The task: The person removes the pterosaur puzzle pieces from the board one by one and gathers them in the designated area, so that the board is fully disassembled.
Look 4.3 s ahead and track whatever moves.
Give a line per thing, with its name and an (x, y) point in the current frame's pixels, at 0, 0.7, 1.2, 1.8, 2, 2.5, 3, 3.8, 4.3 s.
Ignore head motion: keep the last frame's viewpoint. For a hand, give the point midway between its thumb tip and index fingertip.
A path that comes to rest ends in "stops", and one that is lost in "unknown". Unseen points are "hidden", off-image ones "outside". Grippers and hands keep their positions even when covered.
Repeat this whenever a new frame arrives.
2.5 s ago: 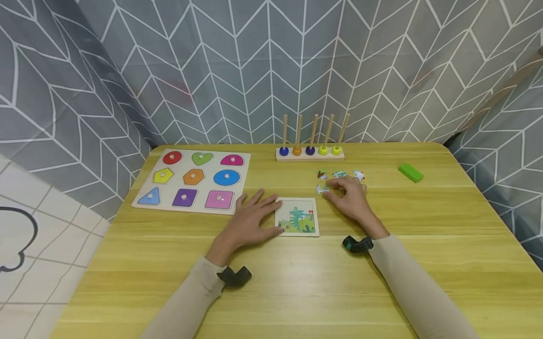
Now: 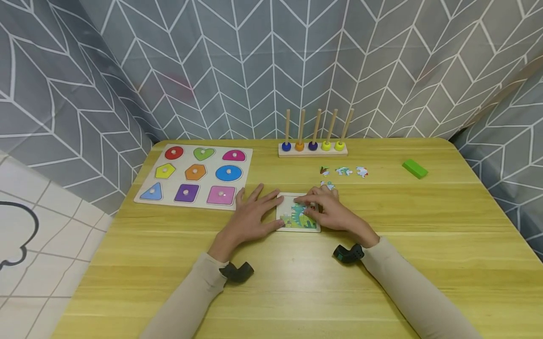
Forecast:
teal jigsaw piece: (299, 211) (298, 211) (298, 210) (297, 210) (297, 210) (299, 207) (313, 197) (345, 186) (345, 188)
right hand: (297, 207) (297, 208) (297, 208) (296, 206) (296, 204) (300, 200) (314, 190) (346, 178) (346, 183)

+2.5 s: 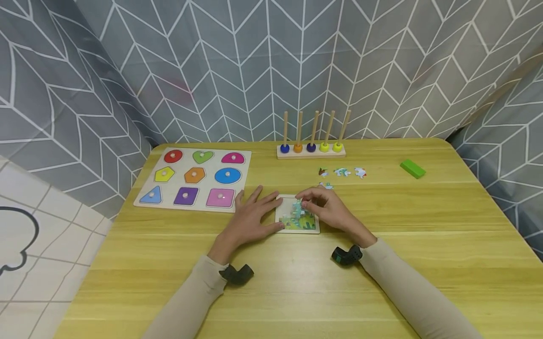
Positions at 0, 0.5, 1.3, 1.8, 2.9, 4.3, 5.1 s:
teal jigsaw piece: (298, 208) (311, 198) (343, 186) stops
right hand: (298, 201) (313, 190) (344, 179) (344, 184) (342, 188) (311, 203) (301, 216)

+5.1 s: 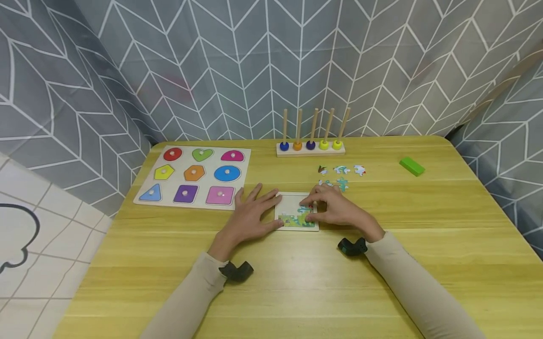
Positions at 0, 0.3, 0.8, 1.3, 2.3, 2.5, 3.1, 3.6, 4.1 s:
light blue jigsaw piece with red spot: (305, 210) (304, 210) (304, 210) (304, 210) (318, 196) (326, 189) (348, 181) (360, 184) (361, 185)
right hand: (301, 214) (301, 214) (301, 214) (301, 212) (314, 197) (323, 191) (346, 181) (358, 184) (358, 184)

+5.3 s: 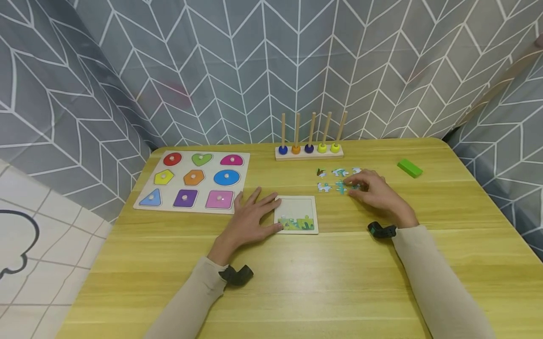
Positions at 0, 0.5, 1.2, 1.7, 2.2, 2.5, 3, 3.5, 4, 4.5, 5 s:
right hand: (345, 188) (325, 195) (305, 207) (292, 214) (285, 221) stops

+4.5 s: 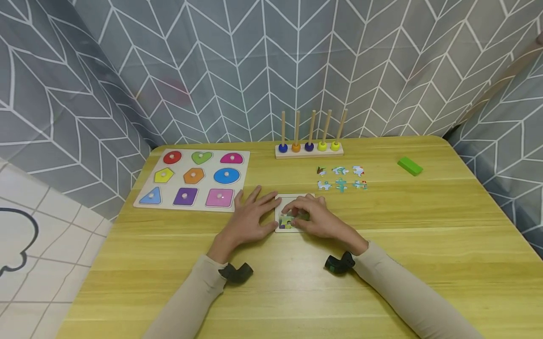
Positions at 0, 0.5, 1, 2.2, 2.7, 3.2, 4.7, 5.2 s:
green corner jigsaw piece with purple patch: (285, 222) (285, 222) (301, 204) (324, 201) (325, 202) (325, 202) hidden hidden
right hand: (285, 219) (283, 218) (300, 197) (324, 197) (322, 205) (322, 204) (296, 223) (296, 222)

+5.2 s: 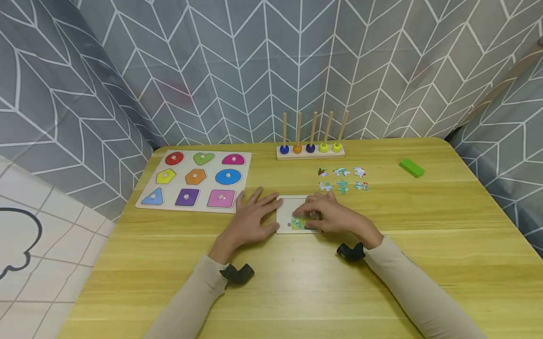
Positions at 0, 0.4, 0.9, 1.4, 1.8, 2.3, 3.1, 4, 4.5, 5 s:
green, teal and yellow jigsaw piece: (297, 224) (297, 224) (297, 225) (297, 225) (298, 224) (297, 224) (304, 217) (337, 197) (341, 202) (342, 204)
right hand: (297, 224) (296, 225) (296, 224) (297, 224) (297, 223) (294, 223) (301, 212) (336, 192) (340, 199) (341, 205)

